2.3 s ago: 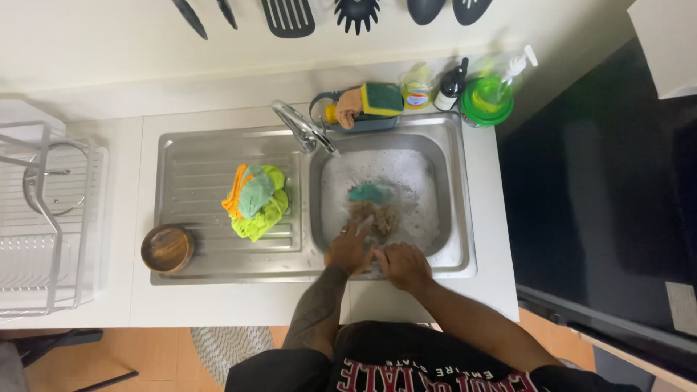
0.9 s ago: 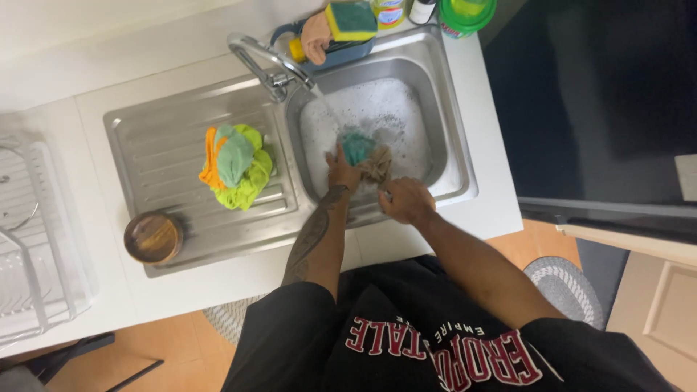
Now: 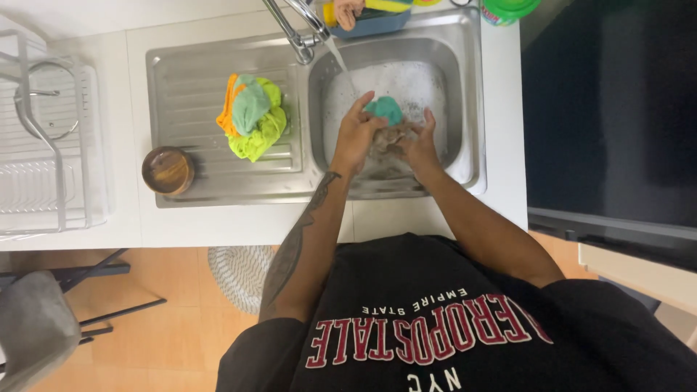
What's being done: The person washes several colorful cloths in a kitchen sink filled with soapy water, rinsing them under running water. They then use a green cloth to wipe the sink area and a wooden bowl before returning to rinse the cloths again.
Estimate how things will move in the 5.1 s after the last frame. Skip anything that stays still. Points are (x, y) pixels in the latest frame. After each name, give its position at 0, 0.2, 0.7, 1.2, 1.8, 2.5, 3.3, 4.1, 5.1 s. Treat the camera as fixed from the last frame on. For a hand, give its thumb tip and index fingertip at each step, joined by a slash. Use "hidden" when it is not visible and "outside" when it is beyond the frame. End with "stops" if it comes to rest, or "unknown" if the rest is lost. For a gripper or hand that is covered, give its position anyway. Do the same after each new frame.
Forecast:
teal cloth: (383, 109) (393, 107) (355, 96) (377, 93) (385, 106) (367, 112) (365, 93) (376, 109) (376, 86)
beige-brown cloth: (390, 139) (384, 138) (408, 106) (394, 128) (394, 135) (411, 135) (385, 125) (388, 122) (377, 108)
left hand: (382, 117)/(375, 94) (384, 114)/(390, 105) (353, 107)/(347, 81) (363, 102)/(369, 84) (384, 98)/(385, 96) (337, 70)/(339, 74) (356, 82)/(355, 85) (364, 82)/(366, 76) (371, 108)/(371, 95)
right hand: (398, 135)/(418, 106) (404, 109)/(401, 105) (420, 81)/(414, 82) (395, 102)/(395, 102) (395, 94)/(395, 99) (414, 95)/(421, 90) (369, 76)/(361, 71) (375, 85)/(378, 92) (388, 73)/(381, 81)

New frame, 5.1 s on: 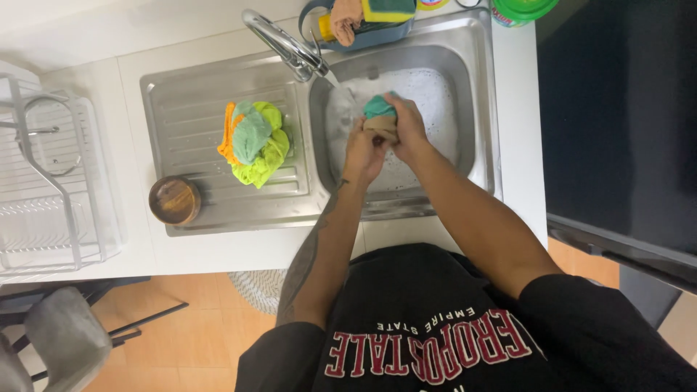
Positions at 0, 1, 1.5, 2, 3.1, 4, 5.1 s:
teal cloth: (378, 107) (382, 114) (348, 118) (361, 100) (357, 123) (352, 105) (356, 103)
beige-brown cloth: (380, 128) (370, 142) (365, 148) hidden hidden hidden hidden
left hand: (374, 128)/(373, 113) (367, 91)/(369, 95) (340, 102)/(319, 99) (334, 83)/(341, 78) (344, 95)/(379, 94) (361, 132)/(358, 130) (353, 110)/(345, 95)
right hand: (390, 94)/(383, 99) (389, 99)/(374, 102) (346, 104)/(351, 103) (355, 96)/(365, 105) (346, 105)/(342, 96) (361, 128)/(355, 70) (359, 120)/(360, 113)

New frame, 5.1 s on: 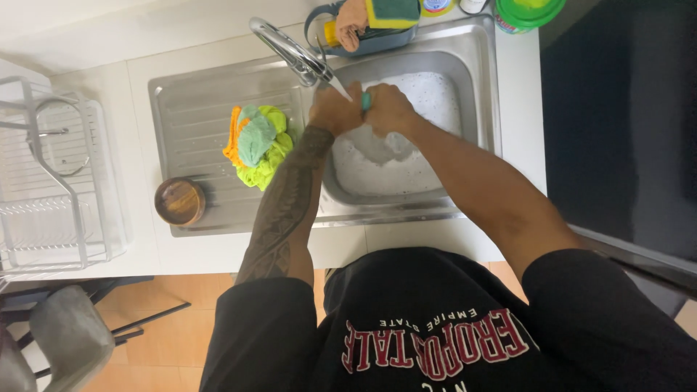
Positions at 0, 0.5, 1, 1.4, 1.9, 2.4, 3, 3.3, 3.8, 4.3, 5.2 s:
teal cloth: (365, 101) (355, 95) (373, 90) (376, 99) (353, 118) (368, 109) (384, 123) (377, 141) (381, 152) (377, 129) (375, 168)
left hand: (362, 108)/(354, 93) (366, 111)/(359, 92) (378, 118)/(376, 108) (389, 132)/(376, 85) (368, 126)/(369, 122) (363, 114)/(359, 101) (396, 147)/(390, 105) (388, 124)/(409, 114) (383, 159)/(379, 141) (367, 139)/(363, 121) (372, 179)/(358, 167)
right hand: (368, 117)/(369, 110) (365, 98)/(348, 71) (383, 101)/(378, 61) (367, 89)/(372, 83) (367, 116)/(348, 92) (368, 118)/(367, 106) (396, 129)/(367, 98) (383, 126)/(368, 113) (392, 154)/(384, 144) (327, 37)/(316, 51) (393, 162)/(390, 144)

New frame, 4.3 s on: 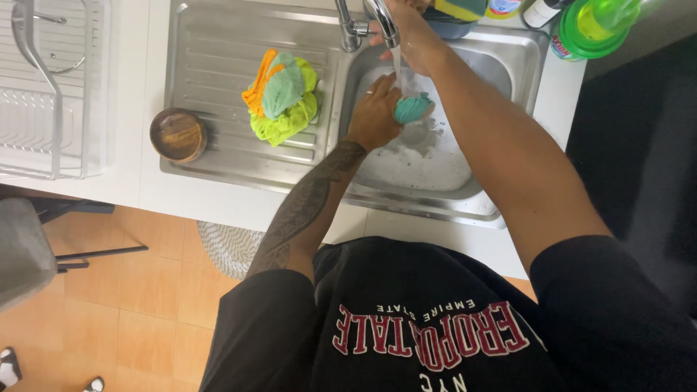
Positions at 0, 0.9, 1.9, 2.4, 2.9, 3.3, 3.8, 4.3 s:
teal cloth: (411, 109) (393, 150) stops
metal sink strainer plug: hidden (408, 123) (415, 117) (437, 150) (438, 149) (439, 148) (439, 146) (443, 130)
left hand: (397, 117)/(400, 97) (387, 160)/(376, 145) (386, 160)/(374, 151) (385, 156)/(373, 153) (385, 164)/(371, 153) (385, 162)/(372, 151) stops
right hand: outside/(372, 8) (405, 150)/(408, 131) (422, 121)/(420, 119) (439, 152)/(446, 154) (441, 156)/(447, 152) (444, 151)/(448, 152) (437, 148)/(442, 121) (422, 158)/(425, 131)

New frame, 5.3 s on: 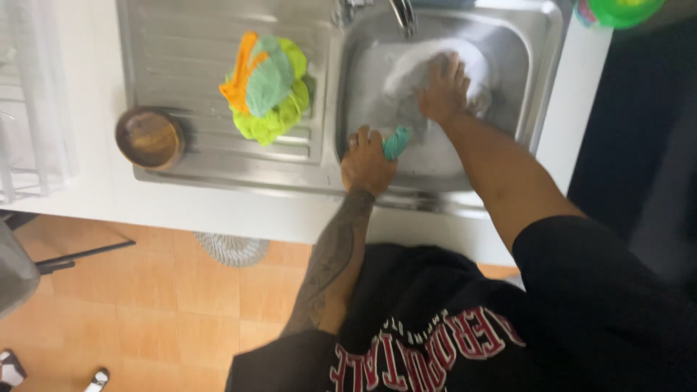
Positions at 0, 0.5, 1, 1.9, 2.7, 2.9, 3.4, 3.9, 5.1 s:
right hand: (420, 89)/(439, 59) (421, 160)/(414, 134) (389, 144)/(384, 146) (417, 163)/(412, 126) (429, 146)/(454, 105) (408, 166)/(415, 145) (389, 139)/(390, 132) (416, 112)/(451, 82) (386, 155)/(369, 132)

